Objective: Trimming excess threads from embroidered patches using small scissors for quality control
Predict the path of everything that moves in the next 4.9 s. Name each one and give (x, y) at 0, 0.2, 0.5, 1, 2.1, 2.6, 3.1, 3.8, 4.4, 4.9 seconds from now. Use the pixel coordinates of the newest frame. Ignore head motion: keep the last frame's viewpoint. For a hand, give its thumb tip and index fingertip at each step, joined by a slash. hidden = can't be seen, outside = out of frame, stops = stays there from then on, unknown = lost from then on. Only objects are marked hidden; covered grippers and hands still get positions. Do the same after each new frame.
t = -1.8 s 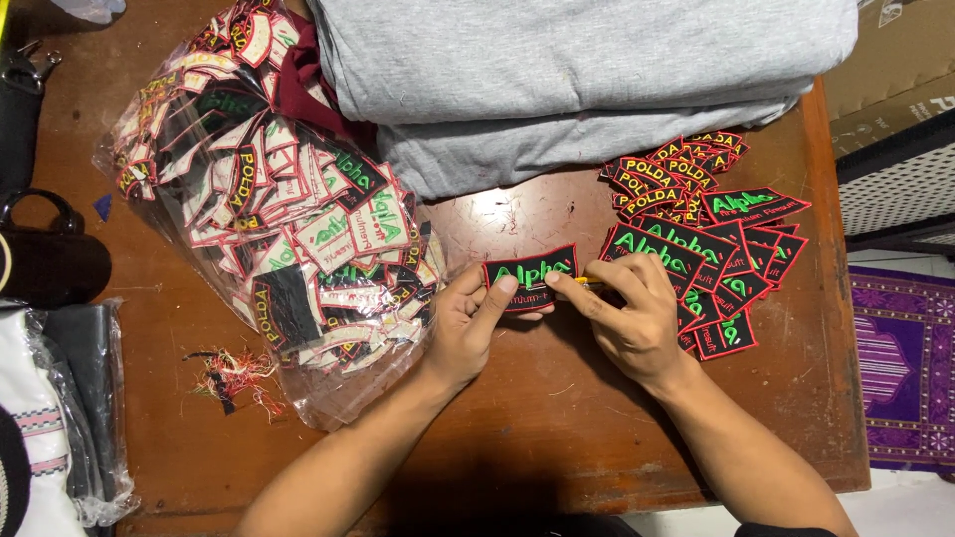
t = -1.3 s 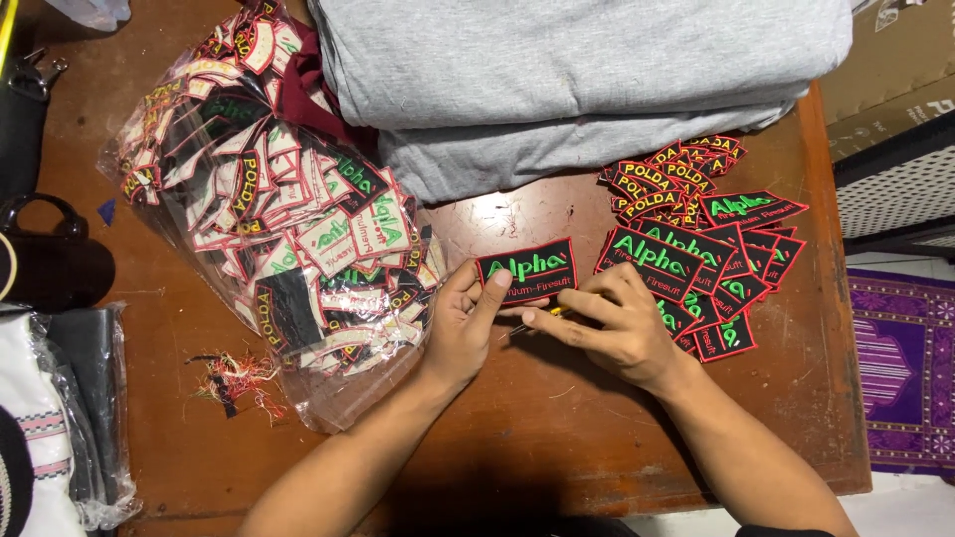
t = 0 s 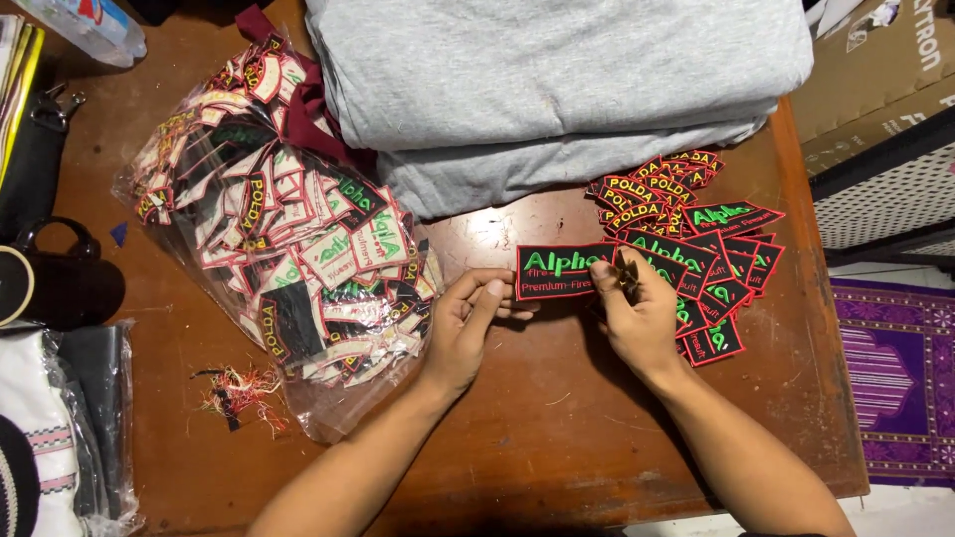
black Alpha embroidered patch with red border: (566, 272) (557, 276) (549, 281) (545, 287) (539, 267) (535, 240) (539, 254) stops
small yellow-handled thread snips: (625, 276) (615, 283) (609, 288) (605, 288) (568, 283) (555, 283) (566, 283) stops
right hand: (600, 265)/(602, 298) (587, 270)/(592, 301) (578, 276)/(588, 302) (575, 277)/(585, 297) (544, 294)/(535, 274) (550, 291)/(541, 269) (552, 293)/(538, 271) (553, 295)/(535, 280) stops

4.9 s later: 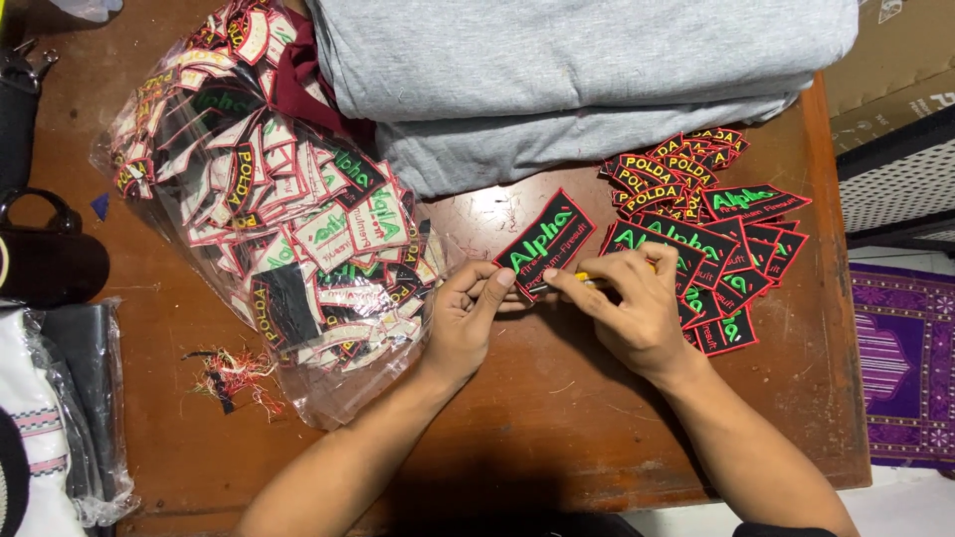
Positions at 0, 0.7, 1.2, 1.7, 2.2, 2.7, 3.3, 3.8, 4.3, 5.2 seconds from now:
black Alpha embroidered patch with red border: (543, 245) (546, 274) (548, 274) (548, 274) (547, 269) (554, 260) (551, 265) (529, 245) (528, 244) (521, 246)
small yellow-handled thread snips: (579, 277) (574, 275) (571, 278) (570, 279) (571, 269) (619, 257) (623, 261) (587, 268) (586, 267) (577, 274)
left hand: (507, 274)/(515, 278) (513, 276)/(522, 295) (514, 278)/(525, 293) (517, 276)/(523, 295) (513, 274)/(520, 293) (507, 276)/(520, 282) (532, 285)/(535, 266) (515, 268)/(519, 255) (519, 272)/(524, 255) (529, 279)/(527, 275)
right hand: (573, 289)/(547, 277) (568, 291)/(548, 280) (564, 292)/(547, 283) (563, 293)/(545, 283) (573, 281)/(561, 260) (586, 259)/(592, 259) (621, 266)/(603, 222) (563, 276)/(555, 257) (562, 275)/(554, 253) (568, 290)/(548, 266)

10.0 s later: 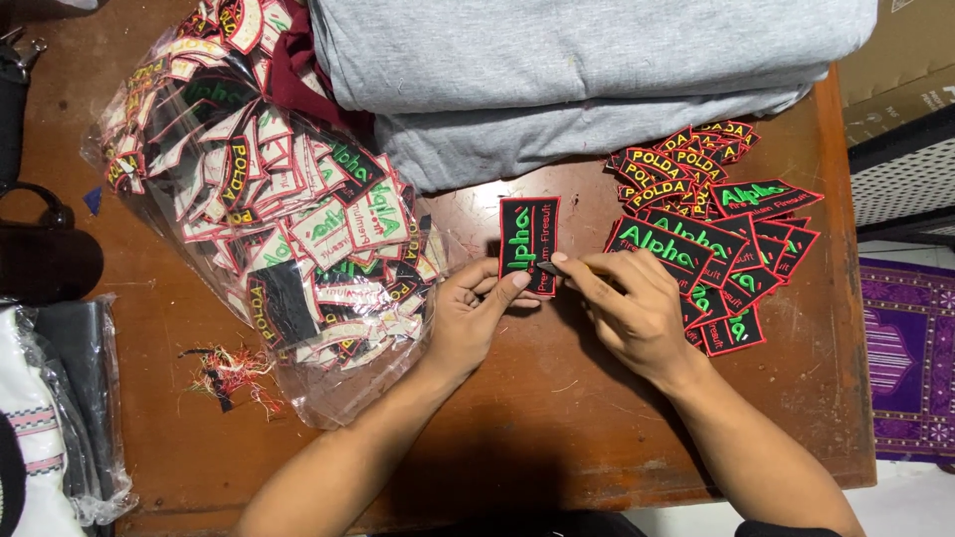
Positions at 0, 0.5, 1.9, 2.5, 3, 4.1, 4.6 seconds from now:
black Alpha embroidered patch with red border: (528, 246) (530, 253) (550, 267) (551, 259) (559, 257) (553, 245) (554, 246)
small yellow-handled thread snips: (579, 270) (578, 272) (621, 269) (622, 275) (628, 259) (571, 280) (570, 281)
left hand: (528, 274)/(530, 264) (530, 279)/(534, 269) (521, 291)/(536, 282) (530, 291)/(520, 255) (520, 275)/(526, 279) (525, 274)/(534, 263) (524, 275)/(533, 263)
right hand: (582, 281)/(558, 263) (575, 283)/(550, 269) (582, 262)/(586, 267) (579, 271)/(582, 273) (596, 257)/(593, 253) (559, 289)/(551, 257) (559, 289)/(549, 256)

